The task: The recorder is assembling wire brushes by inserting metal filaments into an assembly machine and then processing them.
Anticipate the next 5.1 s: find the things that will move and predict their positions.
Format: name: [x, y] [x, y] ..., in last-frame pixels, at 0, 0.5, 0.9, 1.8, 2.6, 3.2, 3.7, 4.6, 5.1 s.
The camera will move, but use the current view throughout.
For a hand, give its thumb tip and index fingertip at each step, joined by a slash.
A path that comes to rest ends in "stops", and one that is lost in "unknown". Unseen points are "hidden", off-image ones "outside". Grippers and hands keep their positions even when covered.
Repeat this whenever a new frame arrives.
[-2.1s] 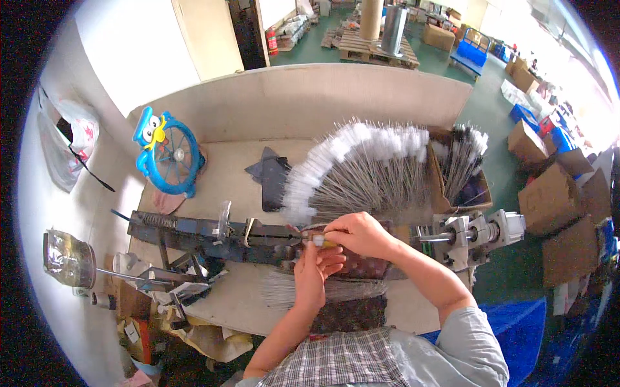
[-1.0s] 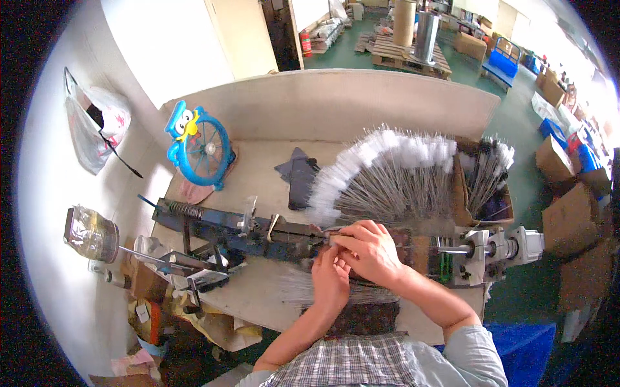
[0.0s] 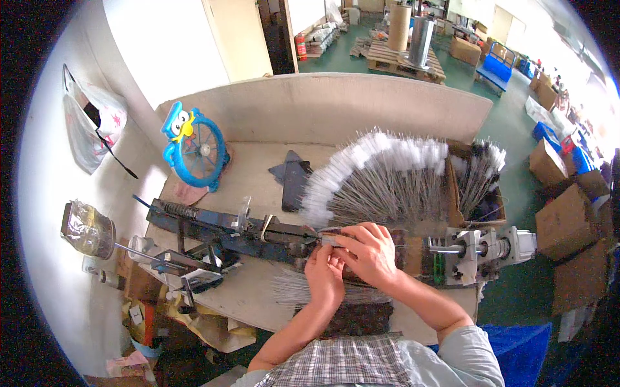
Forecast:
yellow bristle holder block: [330, 242] [333, 245] [333, 246] [336, 257] stops
white clamp lever handle: hidden hidden hidden [328, 270] [279, 258] [276, 259] [276, 259] [290, 260] [325, 266]
wire brush with white bristles: [360, 244] [359, 244] [360, 243] [367, 242] [367, 242] [367, 242] [334, 207] hidden hidden
wire brush with white bristles: hidden hidden hidden hidden [378, 278] [461, 160] [376, 234] [380, 245] [362, 244]
left hand: [328, 247]/[329, 242] [332, 248]/[331, 243] [303, 248]/[329, 244] [176, 296]/[183, 295] [273, 262]/[300, 270] [370, 267]/[376, 266] [350, 219]/[351, 213] [285, 248]/[308, 254] [325, 262]/[327, 261]
right hand: [341, 253]/[339, 240] [361, 252]/[361, 242] [367, 255]/[369, 251] [394, 284]/[391, 277] [402, 281]/[399, 275] [482, 208]/[479, 200] [415, 247]/[413, 243] [325, 242]/[327, 239] [347, 276]/[340, 270]

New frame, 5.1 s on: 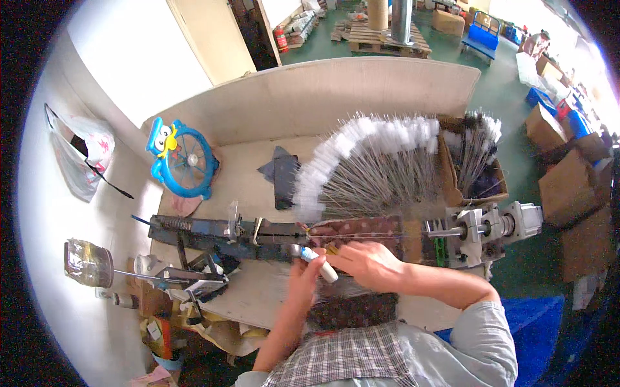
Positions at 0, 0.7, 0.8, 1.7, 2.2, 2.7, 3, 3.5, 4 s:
yellow bristle holder block: [331, 249] [331, 249] [331, 249] [338, 257] [341, 261] [365, 239] [363, 248] [335, 232] [324, 242]
white bristle tuft: hidden hidden hidden [252, 263] [247, 267] [343, 237] [327, 235] [324, 236] [319, 237]
left hand: [323, 257]/[325, 256] [239, 278]/[242, 278] [236, 280]/[241, 280] [237, 270]/[250, 271] [240, 276]/[245, 278] [343, 243]/[349, 244] [328, 242]/[333, 243] [322, 241]/[330, 246] [298, 243]/[317, 238]
right hand: [345, 270]/[338, 265] [337, 209]/[340, 207] [343, 205]/[348, 205] [335, 254]/[342, 241] [355, 264]/[347, 253] [376, 238]/[372, 228] [375, 247]/[372, 238] [335, 235]/[334, 227] [325, 245]/[328, 233]

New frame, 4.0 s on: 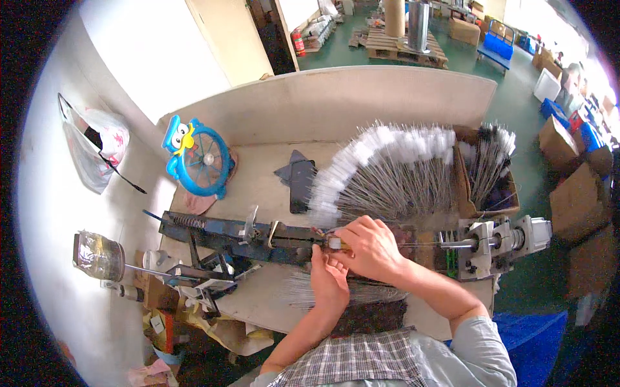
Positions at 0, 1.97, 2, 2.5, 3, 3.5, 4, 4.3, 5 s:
white bristle tuft: [334, 243] [333, 242] [333, 242] [336, 242] [336, 241] [342, 246] [350, 243] stops
left hand: [313, 247]/[331, 243] [333, 247]/[338, 246] [333, 248]/[338, 246] [340, 247]/[339, 246] [341, 246]/[340, 243] [313, 249]/[339, 242] [290, 277]/[296, 269] [193, 306]/[204, 305] [304, 278]/[310, 274]
right hand: [340, 251]/[343, 239] [352, 252]/[348, 239] [352, 252]/[348, 239] [355, 253]/[352, 240] [354, 252]/[351, 236] [375, 257]/[373, 250] [378, 284]/[369, 274] [346, 307]/[343, 304] [395, 297]/[393, 293]

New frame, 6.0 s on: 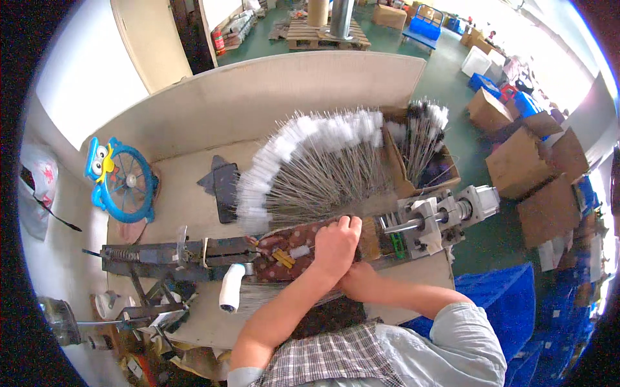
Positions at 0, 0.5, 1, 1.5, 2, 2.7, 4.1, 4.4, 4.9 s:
yellow bristle holder block: [283, 258] [283, 258] [283, 258] [283, 258] [283, 258] hidden hidden hidden [306, 258]
white clamp lever handle: [232, 287] [232, 287] [232, 287] [232, 287] [232, 287] [232, 287] [268, 279] stops
wire brush with white bristles: [315, 245] [282, 211] hidden hidden hidden hidden hidden hidden hidden
wire brush with white bristles: hidden hidden [328, 218] [344, 215] [338, 239] [329, 240] [308, 244] stops
left hand: [353, 233]/[350, 228] [309, 215]/[309, 212] [352, 280]/[354, 267] [346, 220]/[351, 219] [334, 239]/[335, 240] [241, 283]/[254, 282] [176, 342]/[167, 347] [198, 314]/[206, 308] [203, 293]/[210, 293]
right hand: [339, 283]/[336, 280] [339, 278]/[336, 274] [382, 218]/[380, 213] [378, 214]/[375, 210] [376, 232]/[372, 228] [271, 250]/[271, 249] [295, 260]/[289, 249] [298, 258]/[291, 247] [318, 264]/[306, 255]

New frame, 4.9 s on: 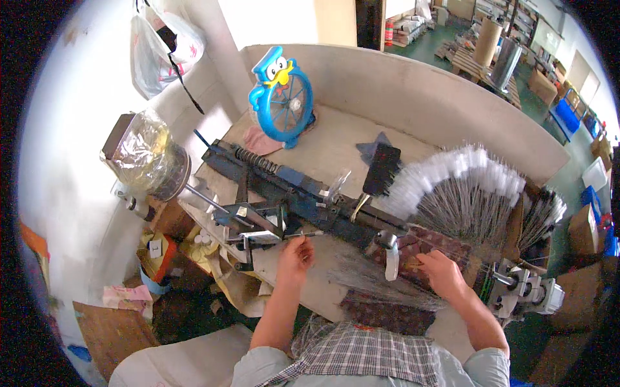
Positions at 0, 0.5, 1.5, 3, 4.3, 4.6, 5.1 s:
yellow bristle holder block: [415, 261] [439, 250] [416, 243] [410, 241] [410, 238] [408, 241] [412, 245]
wire brush with white bristles: [441, 248] [441, 248] [442, 248] [444, 249] [448, 247] [442, 250] [469, 252]
white bristle tuft: [312, 233] [445, 246] [432, 234] [439, 236] [447, 235] [444, 242] [467, 244]
left hand: [301, 237]/[306, 240] [417, 255]/[420, 258] [403, 237]/[413, 248] [404, 242]/[407, 241] [408, 243]/[406, 240] [391, 238]/[404, 237] [382, 257]/[386, 246]
right hand: [422, 271]/[419, 258] [447, 256]/[448, 246] [422, 240]/[419, 234] [422, 254]/[426, 240] [426, 256]/[432, 240] [434, 262]/[436, 251] [440, 284]/[441, 279]

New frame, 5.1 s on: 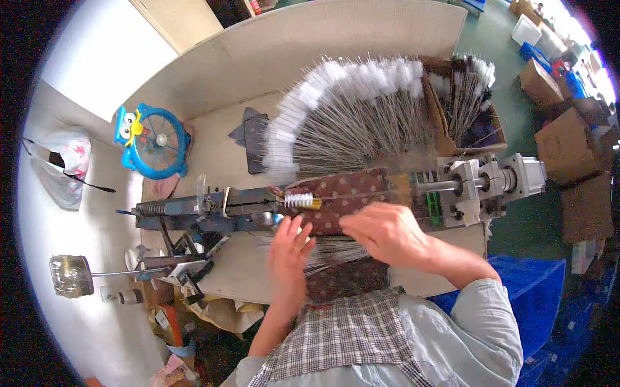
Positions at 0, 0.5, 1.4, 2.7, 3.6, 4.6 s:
yellow bristle holder block: [308, 204] [308, 204] [308, 204] [308, 204] [308, 204] [331, 221]
white clamp lever handle: [283, 222] [283, 222] [247, 238] [237, 239] [292, 234] [291, 231]
black bristle cutter lever: [194, 287] [176, 292] [186, 293] stops
thin folded metal wire: hidden hidden hidden [361, 192] [341, 197] [341, 197]
left hand: [277, 236]/[288, 218] [168, 295]/[180, 293] [230, 226]/[257, 232] [309, 249]/[306, 243] [303, 227]/[302, 225] [223, 255]/[226, 255]
right hand: [354, 235]/[354, 229] [380, 274]/[380, 269] [408, 263]/[404, 258] [302, 210]/[301, 204] [327, 236]/[321, 233] [344, 221]/[329, 210]

